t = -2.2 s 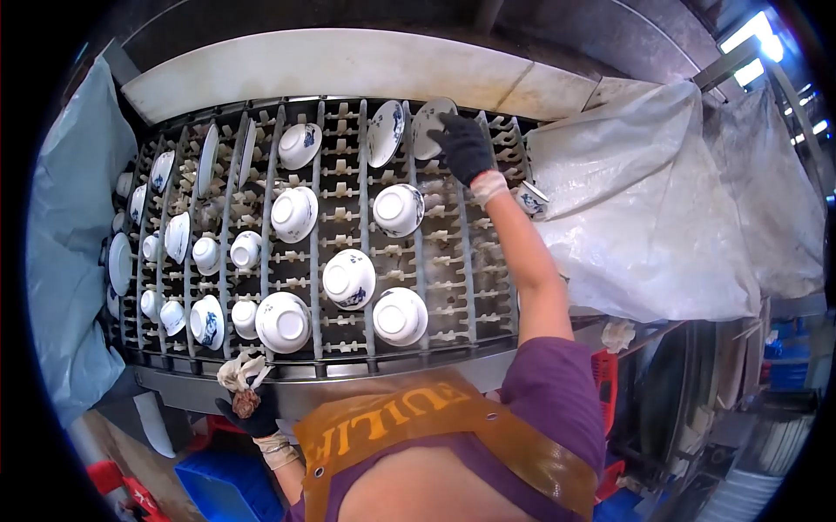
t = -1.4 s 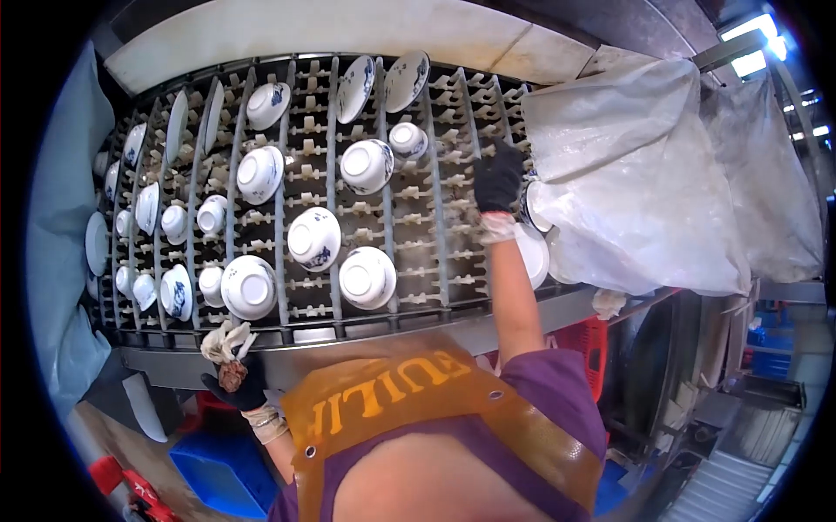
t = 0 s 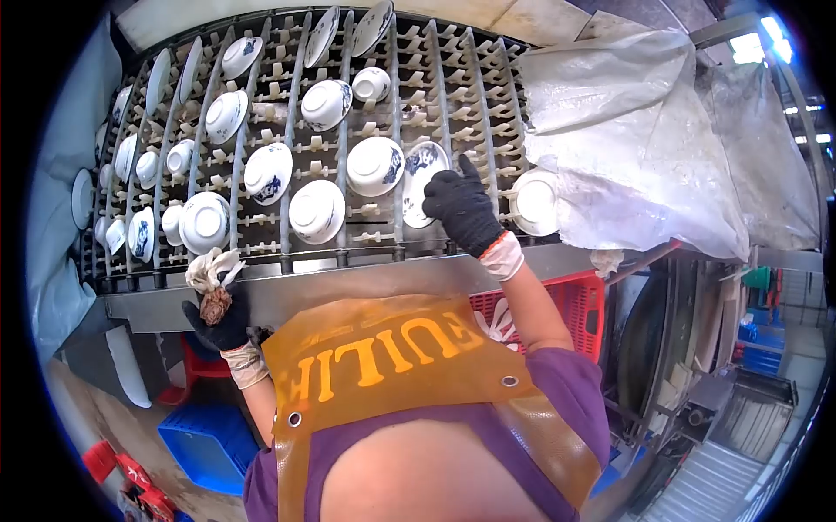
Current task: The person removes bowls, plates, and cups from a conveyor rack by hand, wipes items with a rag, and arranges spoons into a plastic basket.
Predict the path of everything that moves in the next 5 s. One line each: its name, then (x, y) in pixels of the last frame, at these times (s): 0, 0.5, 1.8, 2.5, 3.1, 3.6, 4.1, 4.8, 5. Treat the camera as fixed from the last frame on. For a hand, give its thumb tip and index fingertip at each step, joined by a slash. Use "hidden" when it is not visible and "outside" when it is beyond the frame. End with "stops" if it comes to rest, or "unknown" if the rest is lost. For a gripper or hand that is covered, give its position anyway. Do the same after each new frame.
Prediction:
blue-patterned plate: (537, 202) (541, 201) (483, 173) stops
blue-patterned plate: hidden hidden (498, 104) (489, 107) (505, 44) stops
blue-patterned plate: hidden hidden (552, 195) (502, 62) stops
small white cup: hidden hidden (523, 64) (523, 64) (518, 64) (522, 41) stops
crumpled rag with scraps: (214, 281) (224, 279) (254, 274) (285, 275) (297, 283) (311, 277) (283, 369) hidden hidden
left hand: (185, 306)/(204, 275) (194, 307)/(214, 272) (225, 300)/(244, 270) (255, 294)/(270, 276) (264, 304)/(281, 277) (276, 308)/(301, 296) (277, 389)/(272, 376) (321, 330)/(303, 327) (446, 237)/(445, 227)
right hand: (444, 205)/(437, 204) (544, 204)/(559, 191) (557, 193)/(572, 182) (497, 86)/(502, 70) (519, 56)/(522, 50) (508, 111)/(503, 101) (514, 188)/(509, 177) (517, 206)/(510, 199) (535, 212)/(530, 202)

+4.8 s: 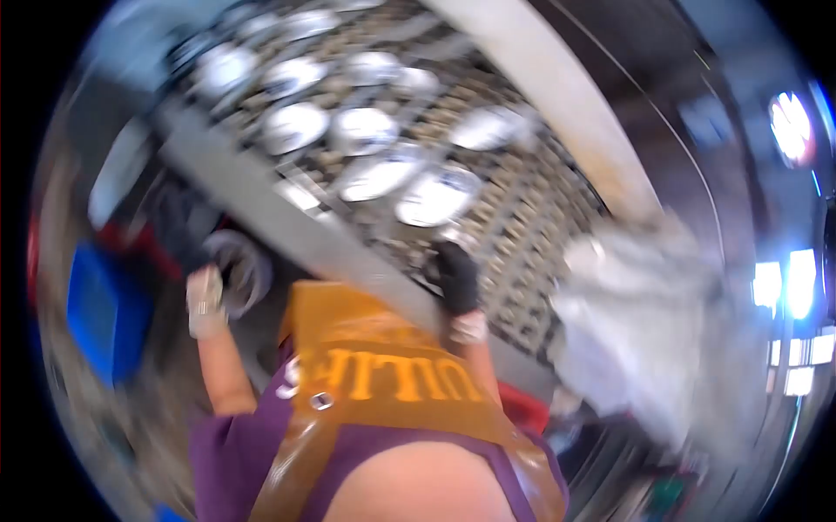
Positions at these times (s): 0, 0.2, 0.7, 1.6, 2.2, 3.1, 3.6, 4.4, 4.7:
blue-patterned plate: hidden (615, 266) (607, 263) (552, 208) (538, 201) stops
small white cup: hidden hidden hidden (586, 318) (563, 284) (554, 281) stops
blue-patterned plate: hidden hidden hidden hidden hidden (612, 262) (590, 245) (592, 227) (592, 227)
left hand: (191, 222)/(182, 206) (345, 206)/(351, 196) (439, 297)/(444, 288) (461, 306)/(465, 297) (481, 316)/(485, 307) (483, 324)/(489, 319) (499, 333)/(503, 326) (503, 338)/(504, 329) (508, 340)/(512, 331)
right hand: (436, 262)/(433, 249) (449, 273)/(449, 258) (584, 270)/(599, 274) (555, 228)/(557, 216) (548, 301)/(557, 291) (497, 307)/(499, 301) (577, 259)/(594, 264) (536, 293)/(551, 277) (500, 341)/(493, 336)

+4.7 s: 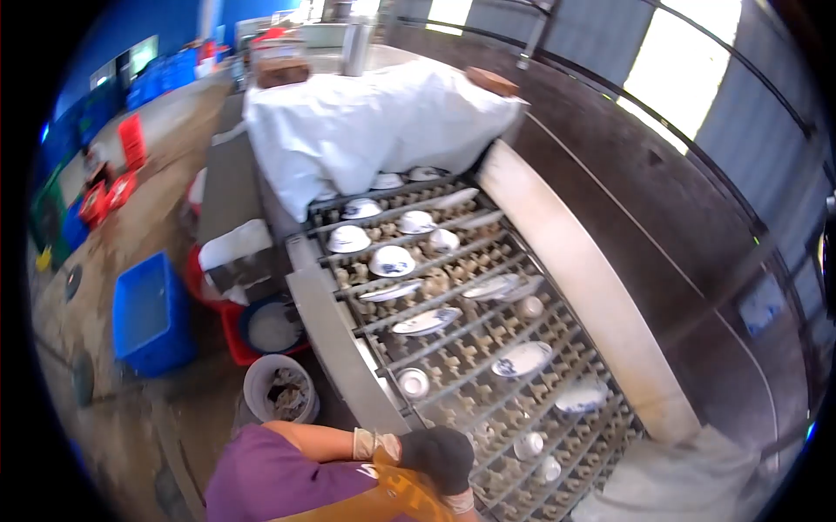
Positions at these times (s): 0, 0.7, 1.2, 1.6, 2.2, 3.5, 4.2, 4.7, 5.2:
blue-patterned plate: hidden hidden hidden hidden (602, 478) (602, 478) (603, 465) (602, 457) (602, 457)
blue-patterned plate: hidden hidden hidden hidden hidden outside outside outside (589, 514)
left hand: (448, 467)/(456, 462) (461, 485)/(473, 480) (466, 492)/(477, 486) (469, 495)/(481, 488) (476, 498)/(485, 501) outside/(504, 520) outside outside outside
right hand: (427, 443)/(423, 437) (446, 461)/(446, 454) (453, 472)/(454, 463) (459, 482)/(459, 473) (466, 493)/(467, 483) outside/(495, 512) (612, 477)/(626, 472) (594, 521)/(600, 513) (610, 521)/(616, 518)

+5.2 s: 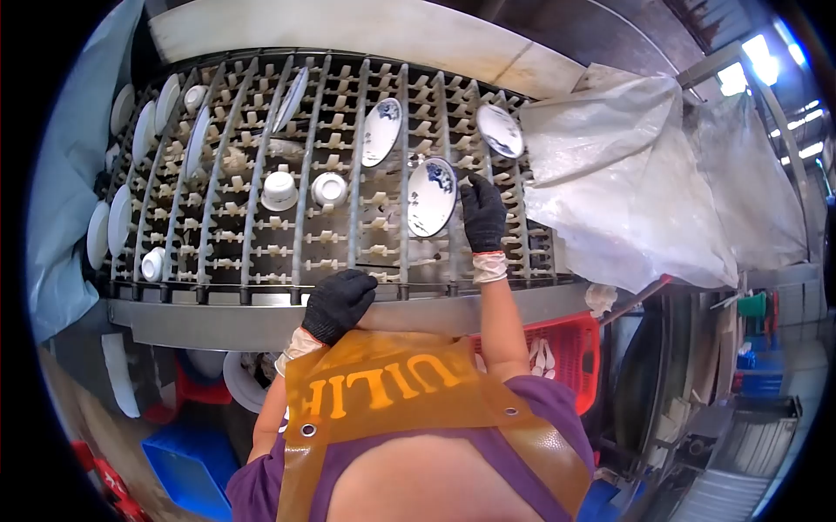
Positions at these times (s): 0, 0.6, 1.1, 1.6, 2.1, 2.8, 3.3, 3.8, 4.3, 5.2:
blue-patterned plate: (500, 130) (478, 116) (462, 125) stops
blue-patterned plate: hidden (562, 241) (507, 213) (478, 213) (471, 210) stops
white patterned bowl: hidden hidden hidden hidden (523, 126) (523, 126) (519, 130) (525, 195) (386, 338) (366, 348)
left hand: (372, 293)/(373, 285) (390, 296)/(390, 286) (409, 291)/(407, 282) (426, 289)/(426, 280) (441, 289)/(440, 280) (461, 292)/(461, 286) (467, 289)/(467, 280) (477, 274)/(472, 255) (376, 363)/(364, 349) (368, 366)/(345, 360)
right hand: (466, 187)/(471, 177) (492, 122)/(499, 116) (494, 175)/(499, 167) (480, 177)/(485, 166) (488, 231)/(491, 221) (483, 244)/(486, 229) (525, 131)/(528, 135) (547, 197)/(531, 187) (472, 276)/(451, 265) (504, 295)/(482, 271)

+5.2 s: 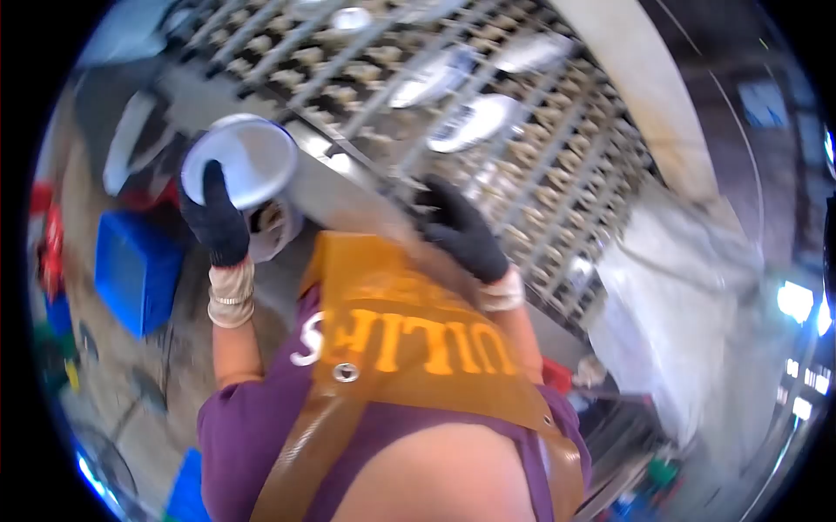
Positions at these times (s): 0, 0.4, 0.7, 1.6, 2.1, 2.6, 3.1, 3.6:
white patterned bowl: (240, 162) (518, 190) (515, 206) (511, 203) (527, 211) stops
blue-patterned bowl: hidden hidden hidden hidden (627, 233) (589, 187) (602, 202) (602, 202)
left hand: (213, 169)/(206, 152) (462, 218)/(464, 166) (425, 213)/(433, 185) (487, 263)/(501, 243) (507, 278)/(515, 267) (517, 284)/(522, 273) (501, 270)/(509, 265) (511, 276)/(518, 271)
right hand: (426, 227)/(427, 185) (538, 204)/(552, 180) (570, 251)/(584, 234) (528, 223)/(539, 208) (594, 234)/(617, 224) (589, 195)/(596, 194) (598, 361)/(602, 361) (504, 398)/(500, 401)

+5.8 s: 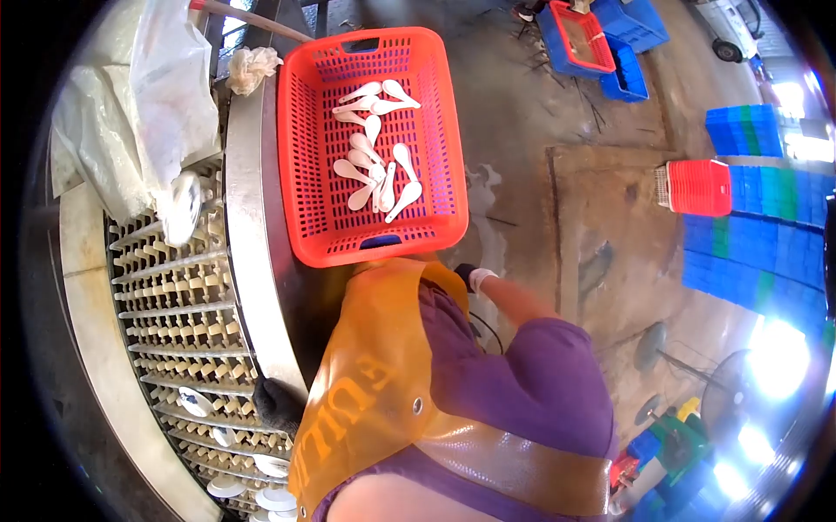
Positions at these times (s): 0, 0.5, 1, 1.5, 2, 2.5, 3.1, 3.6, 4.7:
blue-patterned plate: (182, 209) (182, 209) (182, 209) (182, 209) (182, 209) (182, 209) (182, 209) (193, 298) (189, 315)
blue-patterned plate: hidden hidden (180, 226) (180, 226) (180, 226) (180, 226) (180, 226) (180, 226) (199, 250)
left hand: (266, 384)/(261, 380) (260, 375)/(256, 369) (256, 365)/(252, 360) (251, 357)/(247, 351) (247, 346)/(245, 341) (244, 338)/(243, 333) (244, 332)/(241, 326) (222, 315)/(205, 311) (243, 409)/(234, 397)
right hand: (460, 292)/(455, 288) (465, 282)/(460, 278) (470, 276)/(460, 270) (464, 269)/(455, 266) (455, 264)/(451, 258) (446, 250)/(447, 247) (446, 250)/(444, 249) (520, 108)/(524, 99) (170, 252)/(166, 251)

